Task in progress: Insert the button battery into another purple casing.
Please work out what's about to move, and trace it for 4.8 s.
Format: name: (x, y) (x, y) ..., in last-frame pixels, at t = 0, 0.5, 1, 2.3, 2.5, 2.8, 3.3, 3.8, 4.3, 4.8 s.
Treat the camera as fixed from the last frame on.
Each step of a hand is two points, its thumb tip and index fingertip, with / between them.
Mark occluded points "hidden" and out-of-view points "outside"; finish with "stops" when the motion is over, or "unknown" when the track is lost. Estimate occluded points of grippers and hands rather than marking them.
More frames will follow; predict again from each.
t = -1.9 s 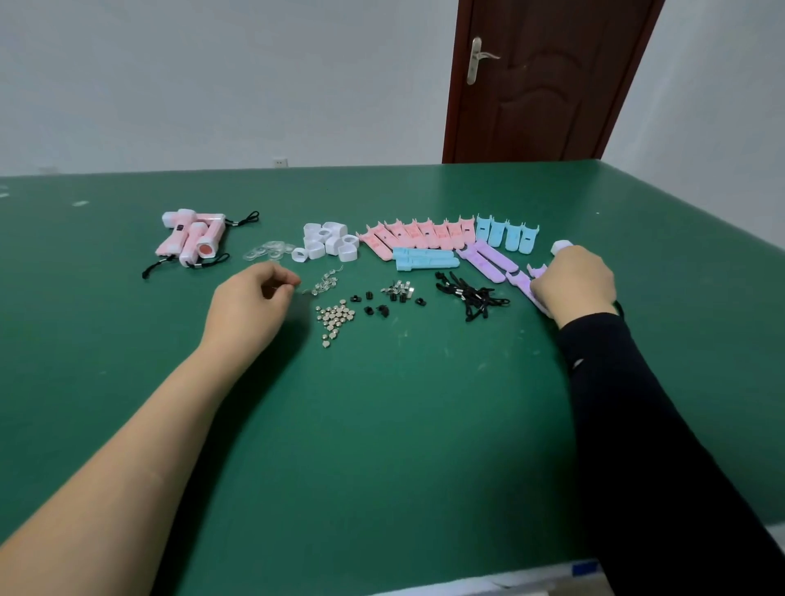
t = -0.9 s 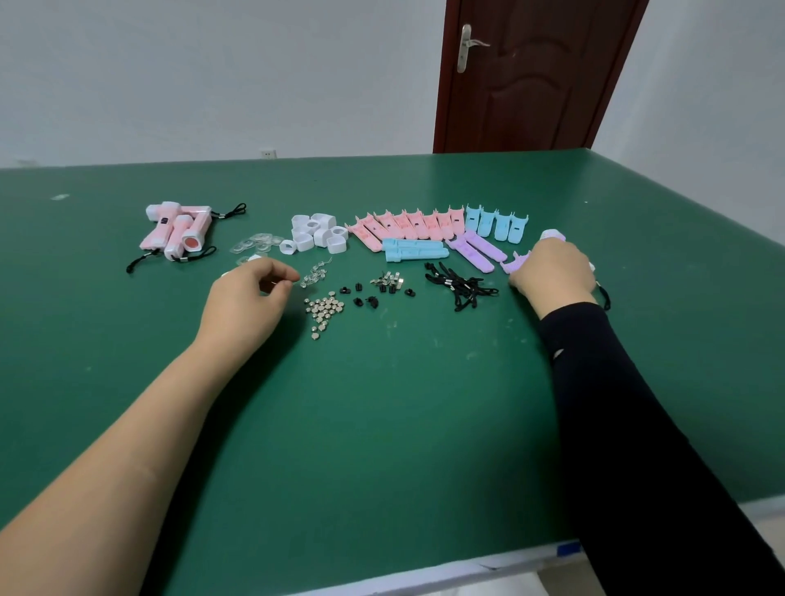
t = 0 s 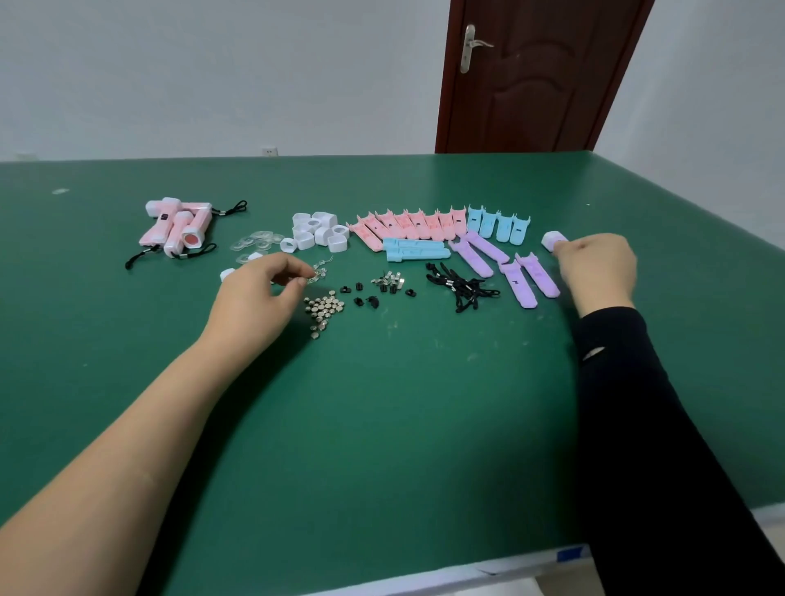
purple flashlight casing half: (540, 275) (540, 220) (299, 270) (272, 274) (297, 297) (296, 303) (299, 306) (297, 307) (298, 299) (293, 286)
small clear LED with wire leads: hidden hidden hidden (324, 230) (336, 244) (335, 252) (332, 262) (324, 254) (326, 253) hidden
left hand: (297, 277)/(311, 275) (303, 276)/(317, 275) (292, 236)/(311, 230) (274, 259)/(276, 220) (313, 259)/(331, 246) (316, 249)/(336, 259) (326, 251)/(336, 269) (314, 248)/(323, 266) (318, 248)/(328, 261) (300, 239)/(307, 247)
right hand: (563, 239)/(566, 267) (562, 225)/(552, 231) (304, 269)/(303, 265) (333, 235)/(328, 235) (341, 244)/(335, 246) (338, 254)/(339, 254) (333, 263)/(326, 268) (324, 253)/(324, 272) (326, 252)/(323, 264) (334, 243)/(340, 263)

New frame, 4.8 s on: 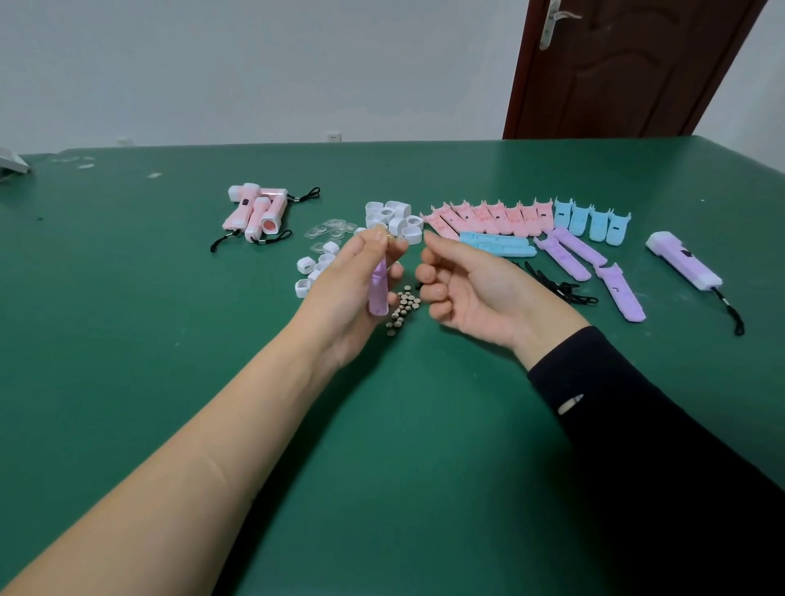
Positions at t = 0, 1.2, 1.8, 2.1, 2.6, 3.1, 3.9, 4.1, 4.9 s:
purple flashlight casing half: (379, 283) (403, 288) (407, 300) (407, 301) (406, 300) (409, 300) (415, 285) (409, 285) (406, 282)
small clear LED with wire leads: hidden (428, 253) (430, 275) (432, 276) (427, 274) (421, 268) hidden hidden hidden
left hand: (384, 231)/(392, 241) (404, 273)/(435, 256) (412, 285)/(446, 272) (412, 285)/(446, 272) (409, 285)/(445, 273) (417, 281)/(446, 264) (420, 268)/(430, 241) (417, 265)/(421, 239) (405, 268)/(406, 240)
right hand: (418, 237)/(425, 259) (428, 252)/(420, 260) (428, 270)/(421, 278) (428, 271)/(423, 280) (425, 269)/(422, 276) (423, 257)/(418, 268) (421, 252)/(419, 239) (416, 256)/(408, 242) (405, 267)/(400, 251)

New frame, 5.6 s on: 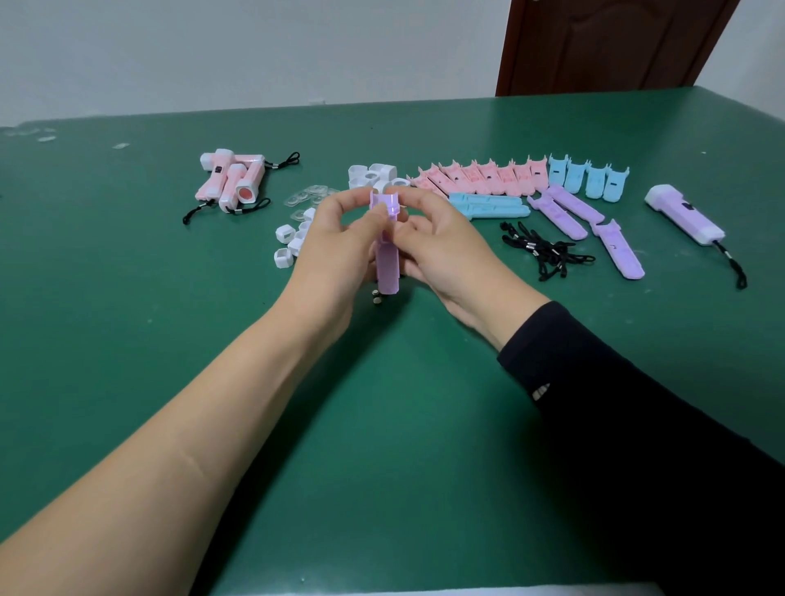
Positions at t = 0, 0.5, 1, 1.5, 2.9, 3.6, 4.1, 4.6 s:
left hand: (385, 210)/(381, 197) (374, 201)/(371, 195) (383, 200)/(374, 199) (384, 200)/(375, 199) (390, 215)/(392, 200) (377, 218)/(379, 207) (373, 222)/(378, 225) (375, 210)/(367, 203)
right hand: (386, 227)/(380, 196) (373, 244)/(366, 240) (376, 232)/(372, 240) (375, 234)/(375, 239) (378, 237)/(374, 238) (374, 224)/(368, 242) (375, 227)/(363, 244) (374, 224)/(369, 238)

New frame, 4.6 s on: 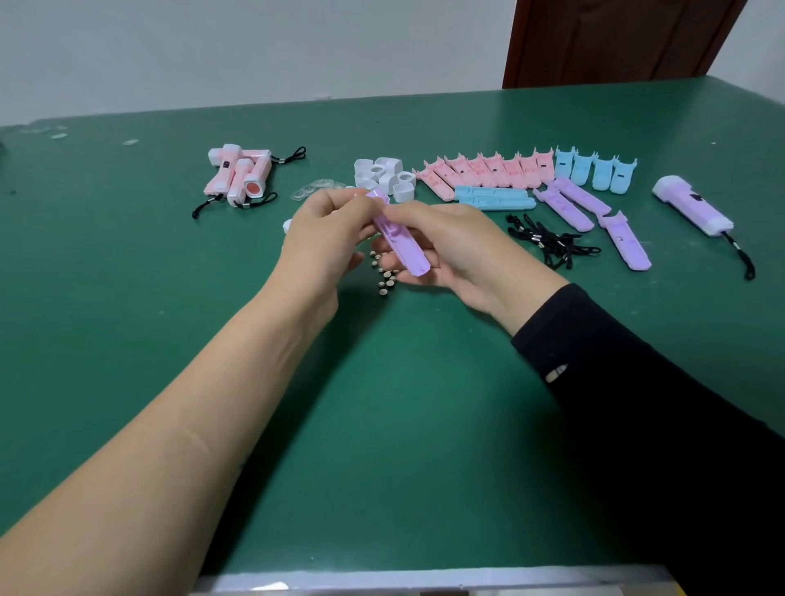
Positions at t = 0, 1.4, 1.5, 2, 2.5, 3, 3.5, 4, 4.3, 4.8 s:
purple flashlight casing half: (399, 235) (394, 221) (396, 219) (380, 204) (360, 196) (370, 200) (387, 202) (396, 200) stops
silver button battery: hidden hidden hidden hidden hidden (404, 256) (396, 199) stops
left hand: (380, 202)/(373, 196) (380, 226)/(376, 221) (384, 227)/(384, 220) (370, 212)/(372, 212) (352, 203)/(351, 202) (363, 207)/(362, 206) (382, 214)/(379, 207) (395, 216)/(392, 210) (393, 216)/(395, 208) (394, 214)/(399, 206)
right hand: (380, 216)/(375, 230) (402, 213)/(406, 202) (403, 208)/(405, 200) (413, 182)/(402, 189) (401, 262)/(407, 258) (401, 250)/(407, 255) (401, 192)/(394, 203) (397, 201)/(393, 208) (394, 196)/(387, 204) (396, 195)/(396, 199)

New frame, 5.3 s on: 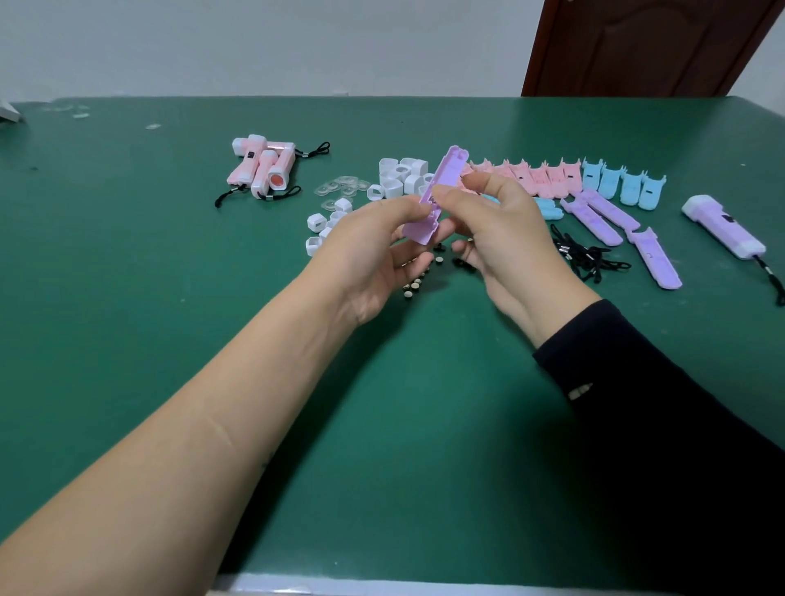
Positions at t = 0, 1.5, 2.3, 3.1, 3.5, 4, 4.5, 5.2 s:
purple flashlight casing half: (437, 195) (406, 195) (416, 203) (430, 207) (432, 203) (431, 201) (431, 200) (423, 192)
silver button battery: hidden (404, 202) (415, 207) hidden hidden (430, 207) stops
silver button battery: hidden hidden (445, 196) (432, 199) (432, 197) (431, 199) (430, 198) (423, 191)
left hand: (430, 209)/(435, 202) (406, 207)/(407, 207) (416, 216)/(423, 212) (431, 216)/(431, 212) (433, 208)/(437, 203) (427, 203)/(434, 197) (427, 200)/(432, 201) (423, 194)/(425, 191)
right hand: (434, 190)/(451, 183) (447, 240)/(430, 240) (449, 193)/(444, 198) (436, 199)/(433, 206) (441, 197)/(435, 201) (439, 195)/(430, 192) (444, 196)/(430, 192) (437, 200)/(421, 187)

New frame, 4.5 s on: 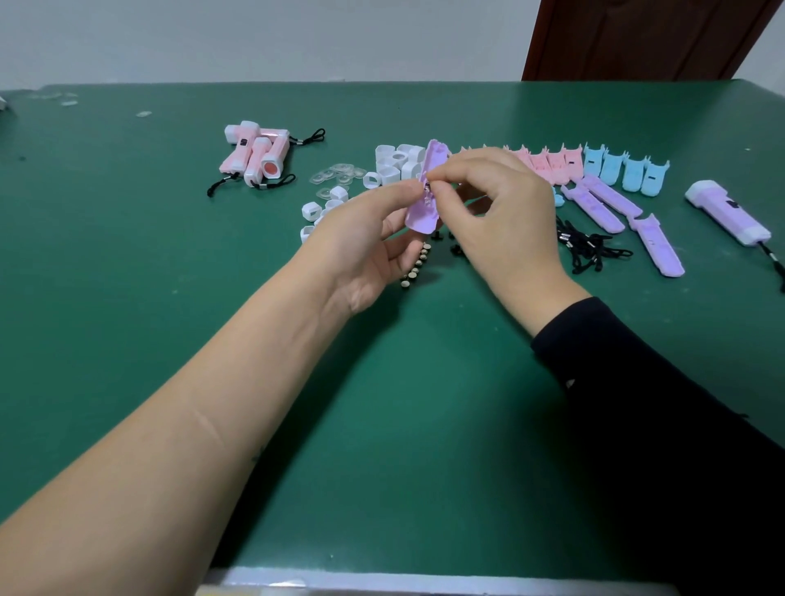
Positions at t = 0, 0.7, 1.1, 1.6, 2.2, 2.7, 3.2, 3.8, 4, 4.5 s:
purple flashlight casing half: (428, 187) (419, 178) (425, 182) (427, 183) (424, 188) (387, 184) (388, 189) (397, 201) (398, 202) (420, 201)
silver button battery: (427, 193) (426, 190) (425, 188) (427, 190) (404, 190) (387, 190) (387, 195) (396, 207) (397, 207) (419, 206)
silver button battery: (427, 184) (419, 177) (425, 182) (427, 184) (425, 188) (388, 186) (388, 190) (397, 201) (398, 202) (419, 201)
silver button battery: hidden hidden hidden hidden hidden hidden hidden (426, 242) (435, 226) (428, 190)
left hand: (425, 187)/(429, 187) (420, 180)/(423, 177) (424, 183)/(426, 178) (423, 186)/(428, 178) (418, 189)/(423, 184) (389, 184)/(394, 192) (385, 193)/(393, 196) (395, 203)/(406, 207) (395, 204)/(404, 205) (414, 207)/(428, 195)
right hand: (442, 183)/(427, 178) (435, 187)/(418, 172) (447, 181)/(425, 176) (447, 180)/(425, 180) (445, 183)/(423, 188) (424, 253)/(416, 249) (439, 229)/(430, 234) (423, 234)/(422, 239) (437, 214)/(432, 225) (432, 186)/(426, 186)

